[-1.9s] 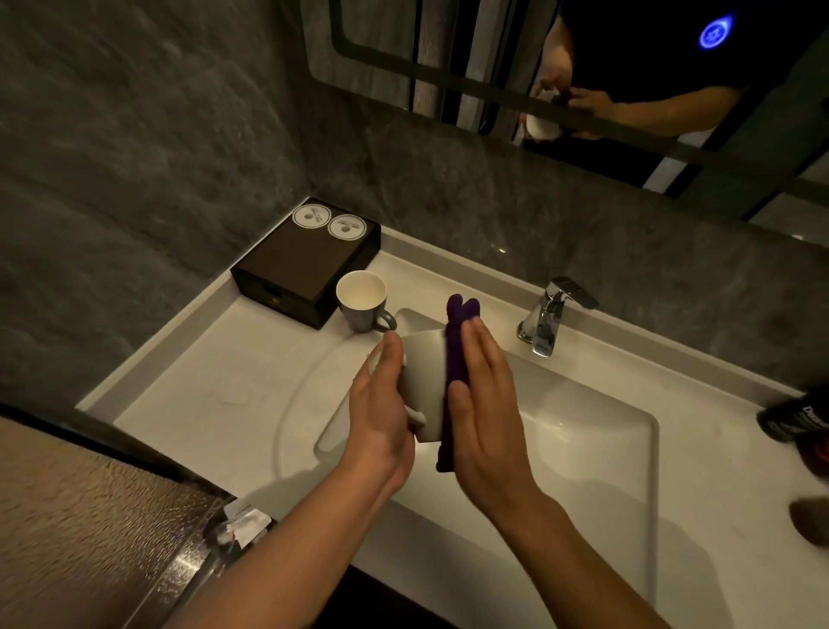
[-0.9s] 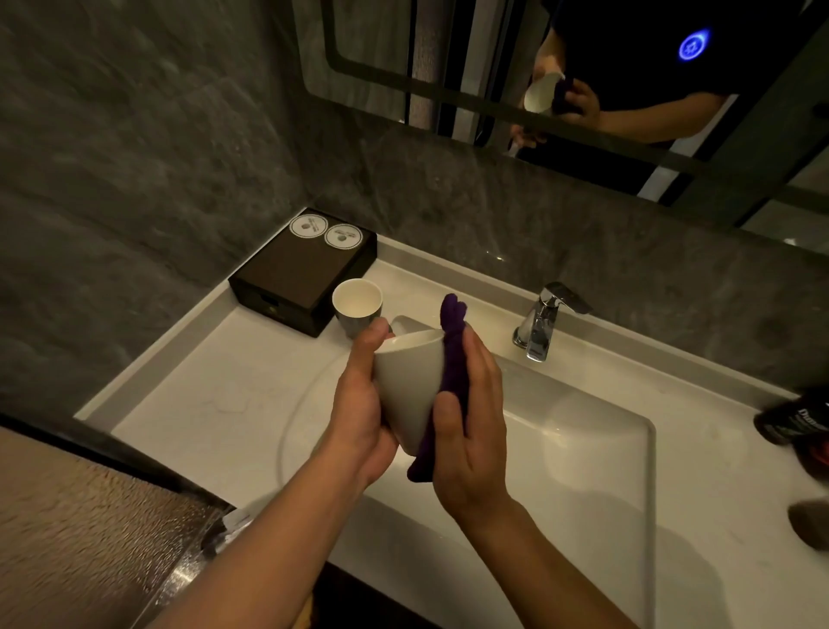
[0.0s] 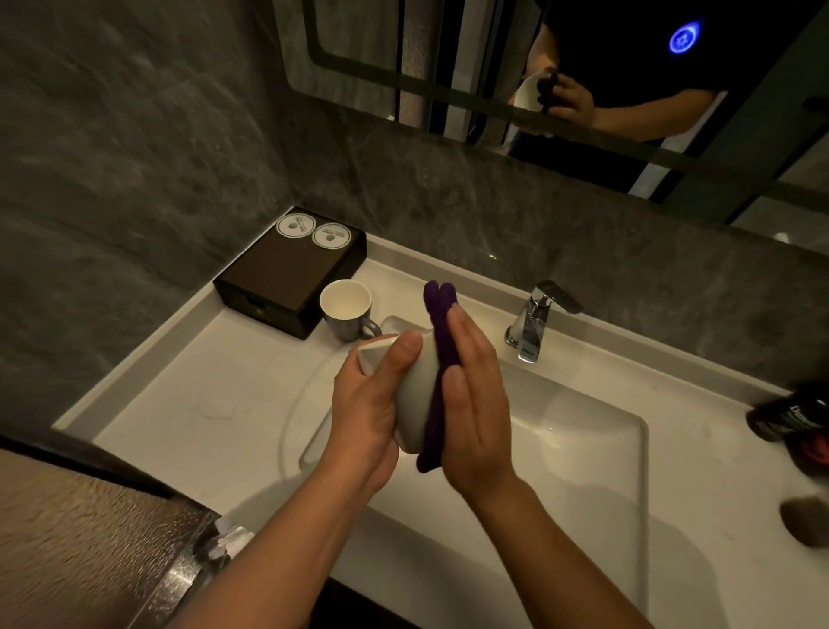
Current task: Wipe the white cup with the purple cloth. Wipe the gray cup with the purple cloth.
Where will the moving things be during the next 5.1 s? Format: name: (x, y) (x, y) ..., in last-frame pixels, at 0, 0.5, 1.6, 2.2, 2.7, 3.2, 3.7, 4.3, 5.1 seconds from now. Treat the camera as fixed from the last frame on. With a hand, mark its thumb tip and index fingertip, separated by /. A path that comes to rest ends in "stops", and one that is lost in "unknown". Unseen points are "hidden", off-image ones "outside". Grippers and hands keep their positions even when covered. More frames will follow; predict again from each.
white cup: (408, 389) (411, 375) (429, 369) (458, 353) (437, 296) (429, 279) stops
gray cup: (347, 310) (347, 310) (347, 310) (347, 310) (347, 310) (347, 310) (347, 310) (350, 300) (415, 363)
purple cloth: (439, 370) (450, 375) (464, 380) (477, 415) (441, 350) (460, 335) (458, 334) (419, 356) (453, 346)
left hand: (425, 336)/(405, 331) (410, 332)/(394, 318) (422, 338)/(416, 335) (472, 361)/(452, 302) (459, 292)/(441, 270) (443, 295)/(431, 251) (444, 299)/(430, 250) (378, 322)/(342, 276) (426, 338)/(414, 329)
right hand: (455, 363)/(451, 312) (474, 349)/(464, 313) (492, 344)/(476, 319) (473, 351)/(445, 359) (463, 315)/(451, 315) (481, 317)/(465, 316) (479, 315)/(469, 314) (437, 335)/(424, 330) (465, 325)/(457, 297)

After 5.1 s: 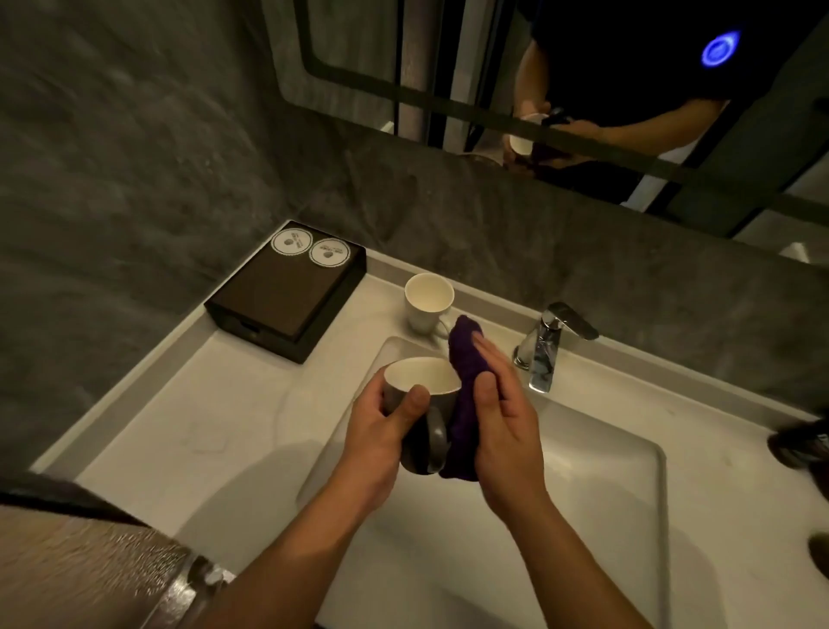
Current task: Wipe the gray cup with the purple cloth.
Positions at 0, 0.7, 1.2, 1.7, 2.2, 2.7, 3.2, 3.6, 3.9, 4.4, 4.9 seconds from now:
gray cup: (422, 412) (461, 507) (452, 539) (410, 556) (402, 532) (409, 482) (427, 470) (433, 486) (433, 474) (427, 465) (430, 521)
purple cloth: (465, 393) (540, 484) (507, 516) (466, 521) (467, 478) (460, 511) (477, 476) (484, 478) (481, 510) (482, 500) (501, 492)
left hand: (436, 389)/(419, 365) (480, 459)/(458, 430) (500, 523)/(469, 446) (425, 499)/(445, 474) (408, 413)/(434, 469) (406, 436)/(412, 446) (397, 425)/(405, 435) (446, 449)/(402, 406) (389, 412)/(406, 426) (383, 395)/(414, 410) (412, 482)/(395, 418)
right hand: (478, 370)/(468, 337) (517, 537)/(509, 437) (490, 461)/(472, 493) (477, 574)/(416, 492) (445, 497)/(433, 481) (465, 506)/(429, 479) (473, 465)/(439, 469) (498, 439)/(448, 443) (464, 517)/(441, 469) (447, 531)/(434, 470) (510, 458)/(468, 442)

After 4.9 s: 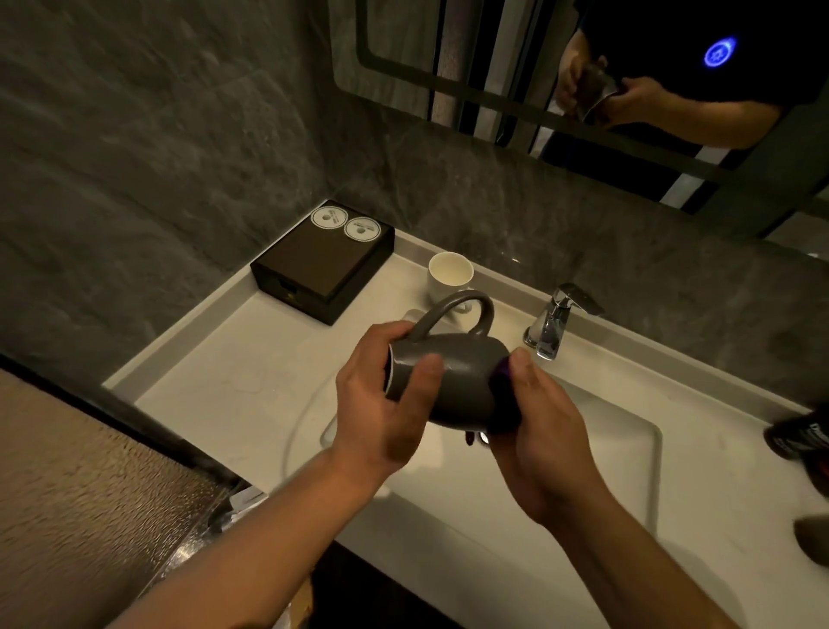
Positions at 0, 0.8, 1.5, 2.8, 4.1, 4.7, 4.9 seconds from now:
gray cup: (449, 380) (469, 376) (462, 376) (454, 395) (457, 448) (430, 389) (431, 381)
purple cloth: (504, 392) (509, 395) (499, 377) (514, 419) (508, 397) (464, 388) (458, 397)
left hand: (438, 353)/(423, 327) (435, 332)/(443, 335) (425, 308)/(438, 324) (443, 356)/(460, 358) (466, 390)/(487, 420) (417, 342)/(440, 357) (422, 339)/(430, 353)
right hand: (513, 361)/(480, 356) (511, 362)/(484, 364) (510, 350)/(478, 364) (493, 447)/(458, 398) (501, 347)/(494, 382) (465, 381)/(457, 383) (454, 375)/(479, 322)

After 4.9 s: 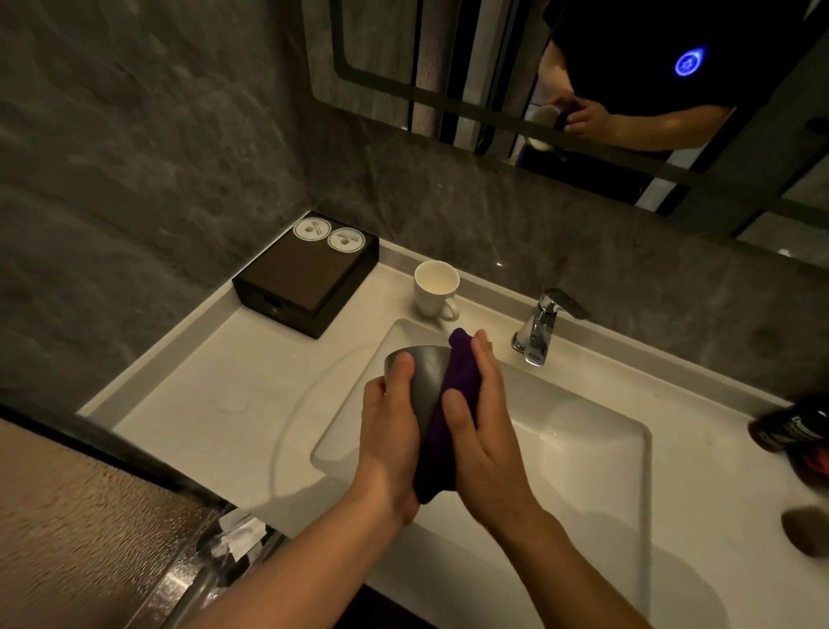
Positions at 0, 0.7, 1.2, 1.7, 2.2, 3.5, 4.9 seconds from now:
gray cup: (421, 396) (399, 385) (425, 388) (448, 408) (441, 392) (460, 386) (387, 283)
purple cloth: (448, 412) (424, 411) (455, 403) (498, 393) (465, 413) (475, 406) (478, 338)
left hand: (410, 354)/(419, 366) (394, 349)/(417, 355) (398, 349)/(414, 346) (435, 377)/(421, 351) (435, 344)/(442, 355) (507, 365)/(483, 349) (411, 293)/(375, 264)
right hand: (443, 391)/(467, 334) (420, 409)/(409, 354) (475, 355)/(460, 324) (497, 356)/(478, 363) (493, 388)/(499, 345) (488, 389)/(499, 345) (477, 313)/(488, 304)

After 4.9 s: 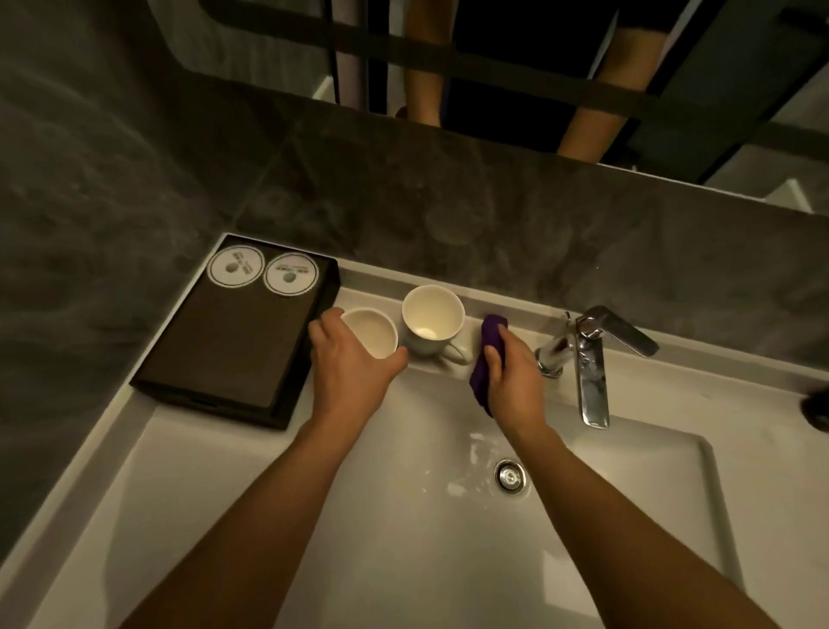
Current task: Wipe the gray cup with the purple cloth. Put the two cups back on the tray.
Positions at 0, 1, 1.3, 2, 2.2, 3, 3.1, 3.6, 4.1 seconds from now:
gray cup: (368, 340) (363, 334) (361, 338) (356, 345) (346, 345) (204, 236) stops
purple cloth: (488, 362) (502, 352) (497, 368) stops
left hand: (407, 350)/(344, 314) (395, 352)/(330, 304) (290, 452)/(272, 433) (216, 452)/(161, 421) stops
right hand: (493, 348)/(501, 328) (469, 378)/(486, 352) (347, 397)/(375, 383) (364, 379)/(366, 392) (366, 382)/(368, 390) (232, 262)/(244, 270) (231, 257)/(242, 265) (215, 264)/(239, 265) (429, 345)/(454, 330)

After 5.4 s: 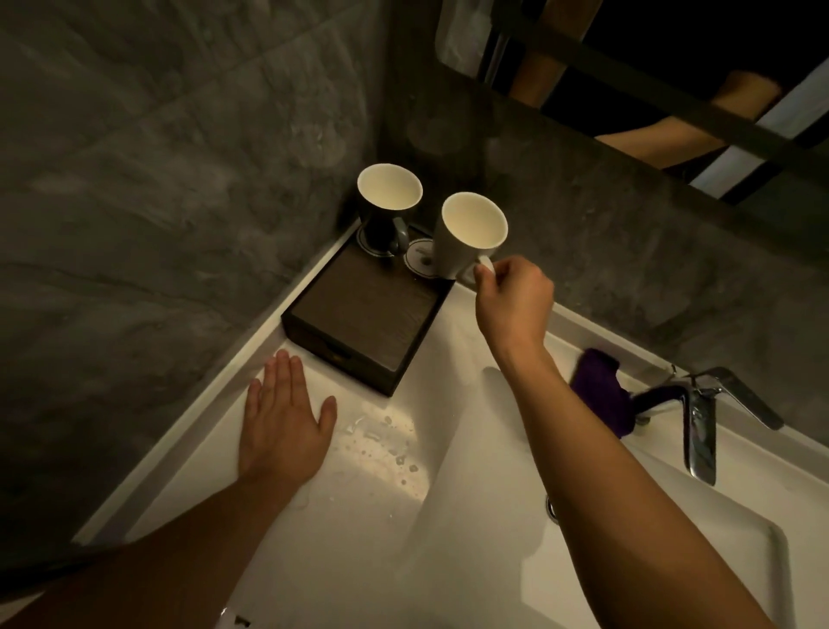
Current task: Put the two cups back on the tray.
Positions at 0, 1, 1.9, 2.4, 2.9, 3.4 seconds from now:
white cup: (468, 235) (446, 224) (445, 222) (445, 222) (445, 228) (446, 229)
right hand: (480, 262)/(484, 272) (420, 246)/(433, 246) (365, 233)/(374, 236) (399, 241)/(411, 241) (457, 258)/(457, 269) (428, 259)/(435, 268)

